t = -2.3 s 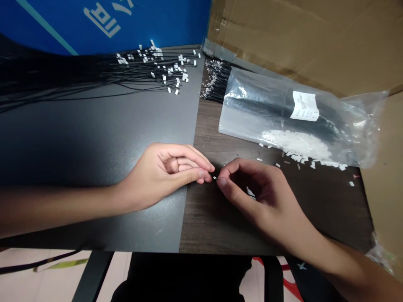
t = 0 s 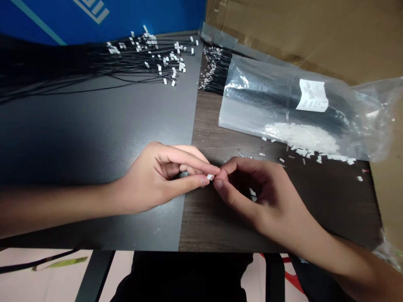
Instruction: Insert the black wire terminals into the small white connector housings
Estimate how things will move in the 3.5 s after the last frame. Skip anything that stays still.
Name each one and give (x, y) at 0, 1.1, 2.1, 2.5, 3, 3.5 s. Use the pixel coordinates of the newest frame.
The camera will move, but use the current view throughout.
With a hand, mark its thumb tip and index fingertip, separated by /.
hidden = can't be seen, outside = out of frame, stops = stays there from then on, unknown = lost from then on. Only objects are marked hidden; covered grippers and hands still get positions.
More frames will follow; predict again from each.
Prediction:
thin black wire: (215, 177) (214, 183) (215, 174) (214, 148) hidden hidden
small white connector housing: (210, 177) (210, 183) (210, 176) (178, 96) hidden hidden
left hand: (215, 185)/(227, 177) (210, 184)/(233, 184) (210, 182)/(228, 174) (195, 95)/(185, 102) unknown
right hand: (209, 189)/(215, 194) (213, 195)/(216, 200) (201, 189)/(213, 195) (214, 185)/(209, 186) (269, 157)/(264, 158) (280, 157)/(268, 158)

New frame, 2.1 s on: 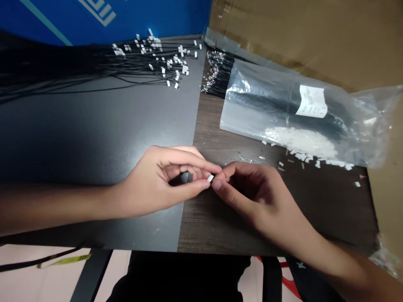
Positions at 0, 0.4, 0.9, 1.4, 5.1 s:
thin black wire: (215, 176) (215, 151) hidden hidden hidden
small white connector housing: (210, 178) (183, 101) hidden hidden hidden
left hand: (209, 184)/(227, 177) (199, 101)/(189, 106) unknown
right hand: (201, 191)/(213, 197) (214, 187)/(208, 188) (268, 161)/(263, 162) (279, 161)/(267, 162) (299, 139)/(283, 137)

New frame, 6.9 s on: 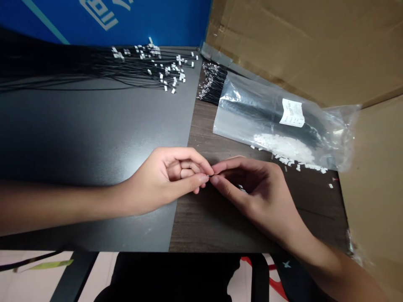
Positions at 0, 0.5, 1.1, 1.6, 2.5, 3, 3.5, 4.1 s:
thin black wire: (212, 175) (243, 192) (214, 180) (212, 183) (211, 171) hidden hidden hidden
small white connector housing: (207, 175) (210, 175) (210, 178) (208, 183) (206, 166) hidden hidden hidden
left hand: (210, 188)/(212, 179) (211, 191)/(217, 176) (208, 182)/(219, 180) (207, 183)/(218, 186) (208, 173)/(211, 167) unknown
right hand: (202, 188)/(208, 177) (210, 188)/(215, 190) (210, 192)/(214, 194) (208, 194)/(214, 195) (202, 180)/(207, 182) (268, 254)/(265, 223) unknown

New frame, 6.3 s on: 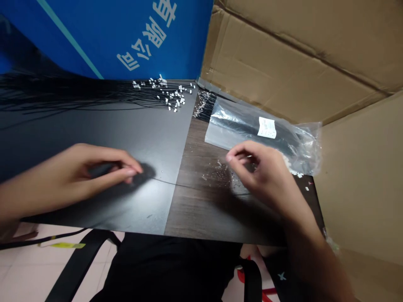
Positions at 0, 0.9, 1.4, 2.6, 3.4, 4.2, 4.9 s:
thin black wire: hidden (220, 173) (222, 170) (218, 175) (219, 185) (221, 182) (203, 169)
right hand: (229, 159)/(228, 165) (208, 170)/(199, 170) (211, 168)/(202, 167) (209, 173)/(202, 178) (200, 179)/(196, 180) (199, 178)/(203, 181) (192, 174)/(205, 179)

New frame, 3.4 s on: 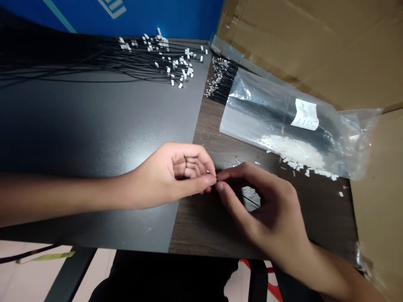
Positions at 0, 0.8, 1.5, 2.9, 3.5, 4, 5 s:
thin black wire: (248, 200) (251, 196) (225, 176) (222, 177) (222, 178) (221, 182) (220, 183)
small white connector housing: hidden hidden (214, 170) (216, 177) (215, 178) (216, 182) (216, 182)
left hand: (217, 192)/(213, 182) (222, 196)/(216, 185) (221, 184)/(220, 172) (213, 188)/(225, 179) (214, 188)/(221, 179) (215, 189)/(224, 184) (216, 190)/(220, 183)
right hand: (216, 186)/(213, 188) (217, 186)/(223, 192) (209, 183)/(226, 189) (214, 192)/(226, 195) (217, 189)/(227, 193) (215, 192)/(224, 193) (216, 192)/(221, 196)

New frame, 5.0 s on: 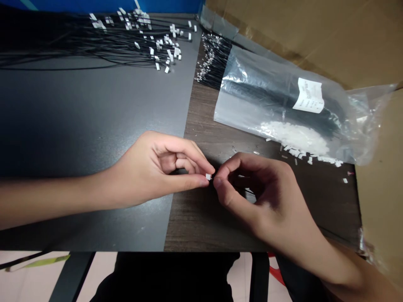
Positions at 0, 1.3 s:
right hand: (209, 188)/(214, 192) (192, 183)/(210, 192)

